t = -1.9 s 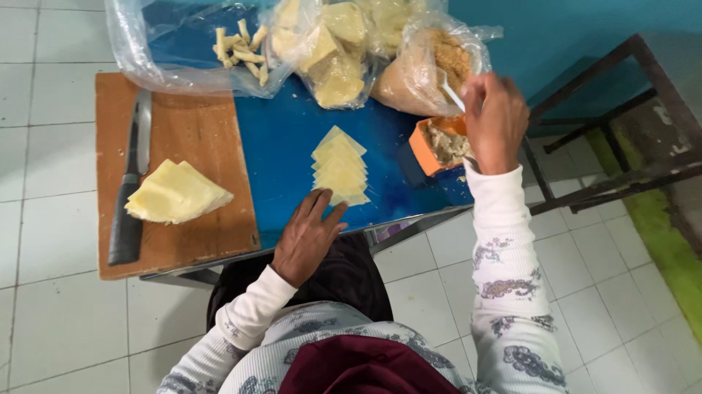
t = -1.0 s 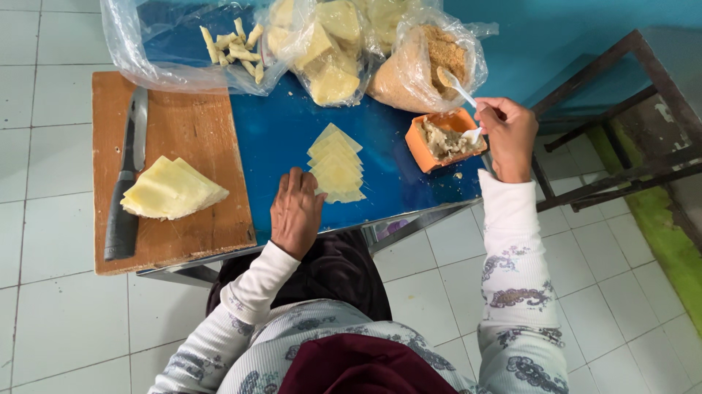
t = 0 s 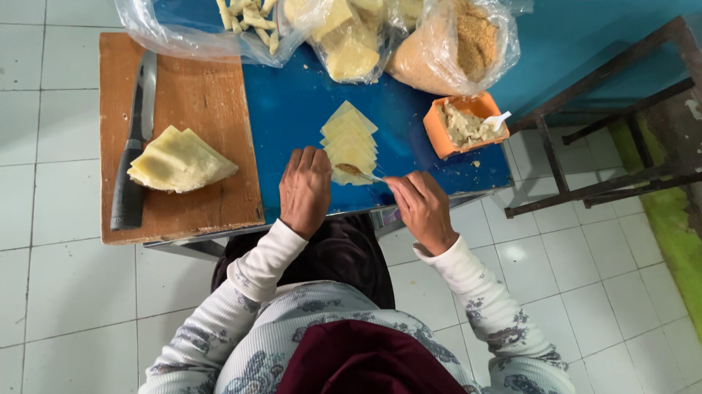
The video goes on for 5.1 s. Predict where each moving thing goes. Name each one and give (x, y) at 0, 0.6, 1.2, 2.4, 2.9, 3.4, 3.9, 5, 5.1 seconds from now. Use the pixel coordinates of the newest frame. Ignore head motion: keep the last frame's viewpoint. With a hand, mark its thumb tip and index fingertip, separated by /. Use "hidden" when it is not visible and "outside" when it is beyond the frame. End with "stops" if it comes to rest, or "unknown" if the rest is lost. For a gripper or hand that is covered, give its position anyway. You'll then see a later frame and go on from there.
white plastic spoon: (360, 174) (480, 77) (479, 63) stops
left hand: (327, 170)/(323, 168) (331, 165)/(331, 159) (332, 164)/(330, 156) (343, 168)/(343, 151) (348, 167)/(352, 165) (340, 161)/(347, 160) (339, 167)/(347, 157) (346, 169)/(349, 152) (346, 168)/(348, 152)
right hand: (392, 185)/(388, 179) (506, 112)/(504, 104) (376, 180)/(383, 170) (368, 176)/(365, 165) (364, 162)/(367, 160) (354, 171)/(353, 165) (355, 172)/(355, 160) (352, 164)/(350, 157) (352, 162)/(351, 156)

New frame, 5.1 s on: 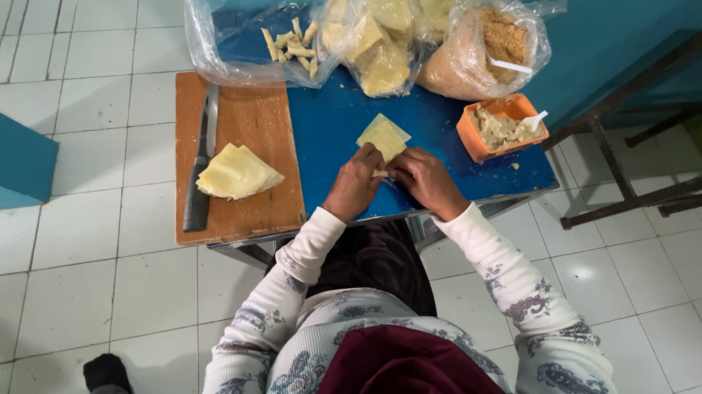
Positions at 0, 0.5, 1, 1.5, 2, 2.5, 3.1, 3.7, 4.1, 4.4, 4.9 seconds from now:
thin yellow pastry wrapper: (383, 173) (390, 169) (390, 173) (386, 173) (386, 175) (386, 173) (384, 156) (362, 40) (310, 103) stops
left hand: (383, 178)/(384, 162) (373, 178)/(392, 166) (370, 183)/(384, 170) (367, 184)/(379, 170) (377, 166)/(376, 167) (381, 172)/(381, 168) (384, 195)/(386, 175) (386, 197)/(392, 177) (394, 207)/(397, 179) (393, 207)/(398, 179) (371, 183)/(361, 170)
right hand: (389, 172)/(388, 167) (389, 168)/(391, 163) (389, 169)/(389, 163) (388, 168)/(389, 164) (391, 175)/(391, 168) (396, 174)/(391, 166) (403, 163)/(386, 136) (368, 26)/outside (526, 36)/(518, 25) (522, 78)/(521, 75) (526, 86)/(525, 81)

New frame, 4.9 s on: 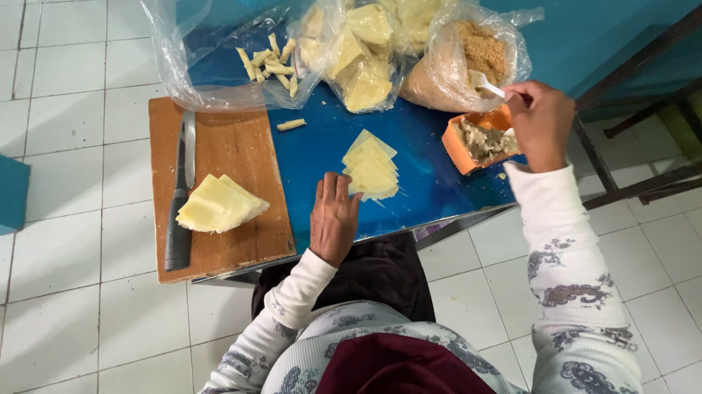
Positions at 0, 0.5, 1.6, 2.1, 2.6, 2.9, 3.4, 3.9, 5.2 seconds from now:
white plastic spoon: (489, 86) (487, 92) (384, 186) (503, 88) (491, 89) stops
left hand: (359, 196)/(348, 183) (356, 192)/(349, 187) (352, 192)/(344, 169) (356, 189)/(346, 168) (357, 185)/(350, 165) (359, 188)/(351, 166) (374, 197)/(365, 172) (368, 185)/(371, 183) (368, 172)/(364, 174)
right hand: (508, 92)/(507, 87) (507, 100)/(505, 94) (418, 192)/(409, 185) (537, 110)/(525, 110) (403, 191)/(406, 181) (395, 195)/(402, 185) (389, 192)/(386, 187) (385, 179)/(385, 175) (377, 181)/(379, 173)

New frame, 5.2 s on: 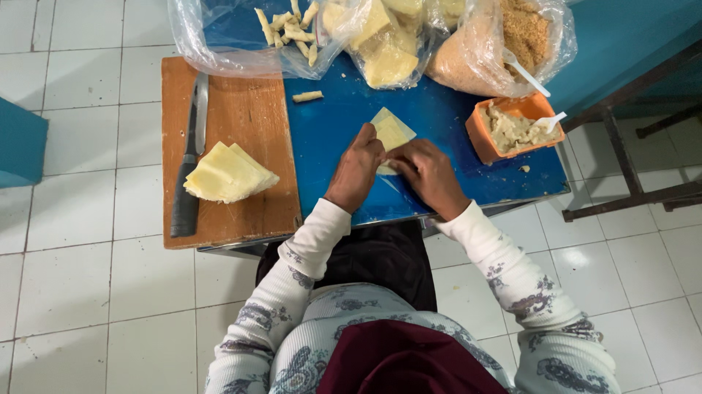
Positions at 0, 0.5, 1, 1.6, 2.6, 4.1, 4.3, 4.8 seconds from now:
thin yellow pastry wrapper: (307, 96) (307, 96) (307, 96) (307, 96) (307, 96) (305, 20) (320, 63) hidden
thin yellow pastry wrapper: (386, 165) (386, 161) (382, 144) (397, 121) hidden hidden hidden hidden
left hand: (383, 153)/(379, 155) (385, 159)/(379, 154) (381, 185)/(383, 162) (390, 193)/(386, 165) (396, 196)/(393, 171) (396, 201)/(395, 173) (393, 199)/(392, 172) (387, 191)/(390, 168)
right hand: (391, 163)/(394, 155) (398, 169)/(389, 153) (405, 149)/(384, 119) (394, 114)/(391, 85) (302, 112)/(306, 95) (297, 42)/(302, 18) (320, 79)/(319, 66) outside

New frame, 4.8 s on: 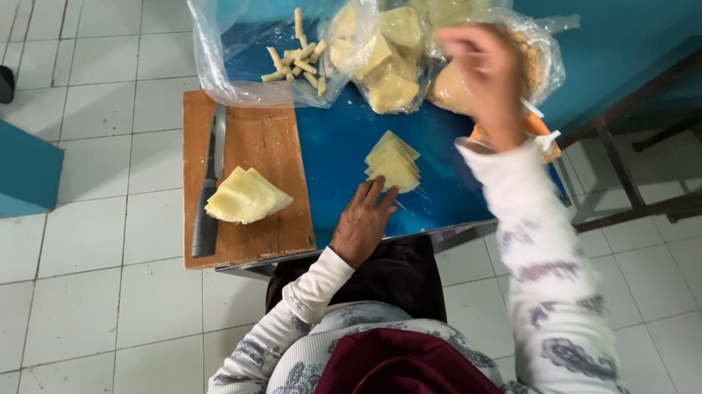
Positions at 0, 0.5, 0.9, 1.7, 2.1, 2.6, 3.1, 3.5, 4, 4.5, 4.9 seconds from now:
white plastic spoon: (531, 107) (521, 89) (518, 94) (407, 178) (403, 182) (510, 113) (522, 101) stops
left hand: (393, 210)/(395, 187) (384, 201)/(383, 183) (378, 184)/(362, 173) (368, 177)/(365, 176) (376, 175)/(370, 172) (380, 175)/(378, 164) (389, 190)/(382, 167) (387, 196)/(384, 168) (392, 198)/(387, 170) (392, 190)/(390, 171) (382, 165)/(388, 162)
right hand: (444, 30)/(436, 21) (541, 108)/(542, 106) (542, 109)/(537, 103) (435, 183)/(430, 178) (441, 188)/(432, 181) (542, 139)/(537, 134) (444, 162)/(441, 160) (415, 190)/(418, 178) (408, 189)/(404, 173) (407, 178)/(408, 173) (402, 170)/(398, 159)

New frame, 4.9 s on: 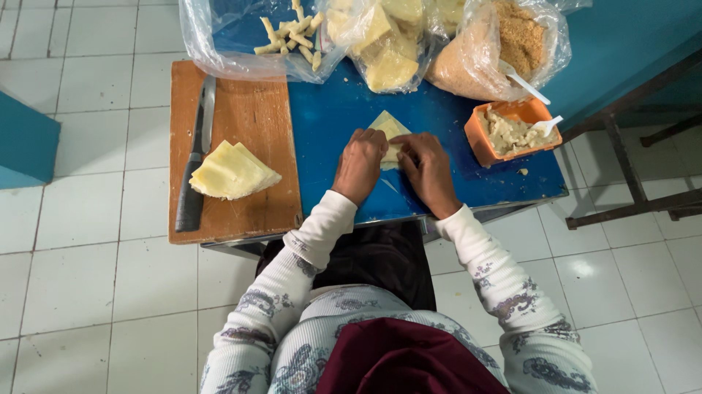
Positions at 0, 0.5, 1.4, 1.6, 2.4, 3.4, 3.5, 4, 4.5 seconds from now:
white plastic spoon: (524, 84) (524, 84) (524, 84) (524, 84) (524, 84) (531, 70) (524, 81) (531, 71) (448, 119)
thin yellow pastry wrapper: (391, 153) (387, 161) (385, 156) (387, 154) (387, 132) hidden hidden hidden hidden
left hand: (378, 147)/(385, 145) (385, 159)/(383, 154) (384, 160)/(383, 147) (386, 148)/(381, 144) (396, 189)/(394, 161) (378, 161)/(361, 146) (376, 160)/(361, 145) (373, 155)/(371, 141) (372, 153)/(367, 139)
right hand: (399, 154)/(395, 143) (392, 161)/(392, 154) (390, 157)/(392, 149) (397, 164)/(392, 147) (383, 129)/(376, 87) (554, 92)/(552, 91) (547, 96)/(545, 92) (549, 87)/(549, 81) (475, 131)/(470, 126)

